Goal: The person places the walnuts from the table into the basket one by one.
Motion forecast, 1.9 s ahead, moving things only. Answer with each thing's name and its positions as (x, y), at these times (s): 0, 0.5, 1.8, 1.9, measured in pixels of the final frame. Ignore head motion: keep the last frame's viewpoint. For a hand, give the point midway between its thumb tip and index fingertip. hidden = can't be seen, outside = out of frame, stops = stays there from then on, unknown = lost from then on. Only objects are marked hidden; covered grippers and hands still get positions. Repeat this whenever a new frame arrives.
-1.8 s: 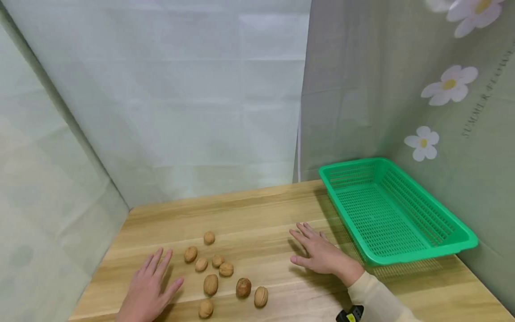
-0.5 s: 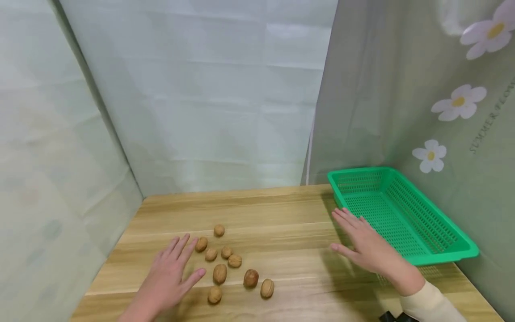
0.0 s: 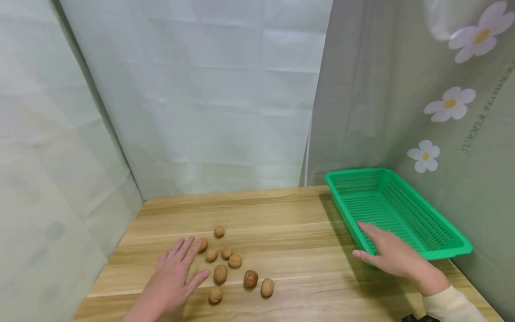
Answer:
green plastic basket: (394, 214) (384, 214) (314, 215) (315, 215)
left hand: (196, 257) (202, 257) (249, 228) (254, 225)
right hand: (348, 238) (337, 239) (267, 237) (267, 236)

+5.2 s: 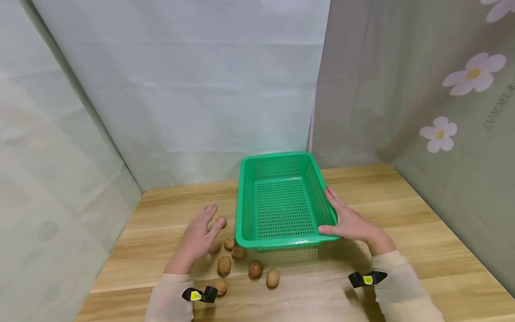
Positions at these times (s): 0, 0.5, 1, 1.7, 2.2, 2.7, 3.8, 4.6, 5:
brown walnut: (203, 236) (203, 236) (204, 235) (202, 234) (208, 222) (248, 211) (287, 194) (313, 218) (313, 218)
left hand: (211, 214) (192, 231) (196, 235) (194, 235) (201, 222) (239, 207) (278, 195) (277, 207) (278, 197)

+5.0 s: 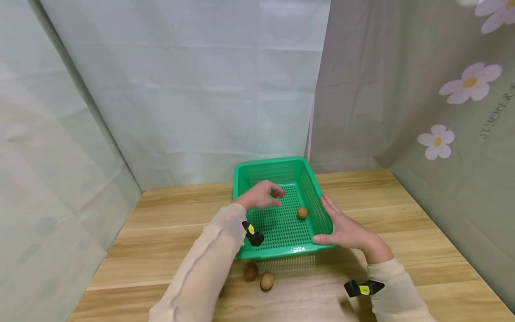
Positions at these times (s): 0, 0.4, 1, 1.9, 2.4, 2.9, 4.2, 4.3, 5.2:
small tan walnut: (211, 248) (211, 248) (211, 248) (211, 248) (212, 250) (212, 250) (207, 229) (210, 229) (231, 228)
left hand: (275, 200) (248, 197) (198, 226) (205, 245) (206, 251) (207, 252) (202, 229) (204, 228) (226, 227)

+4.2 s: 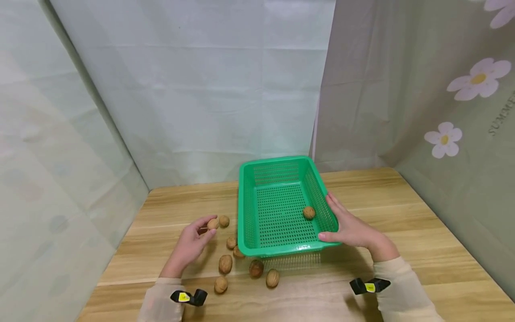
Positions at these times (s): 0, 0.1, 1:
small tan walnut: (212, 224) (215, 224) (235, 223)
left hand: (207, 223) (209, 222) (230, 222)

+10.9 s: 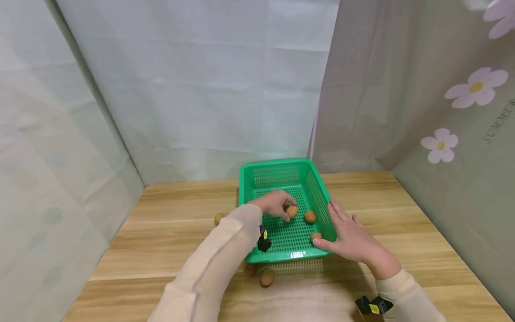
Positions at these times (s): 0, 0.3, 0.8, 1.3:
large oval walnut: (291, 211) (291, 217) (294, 224) (294, 224)
left hand: (286, 213) (285, 220) (284, 221) (281, 203)

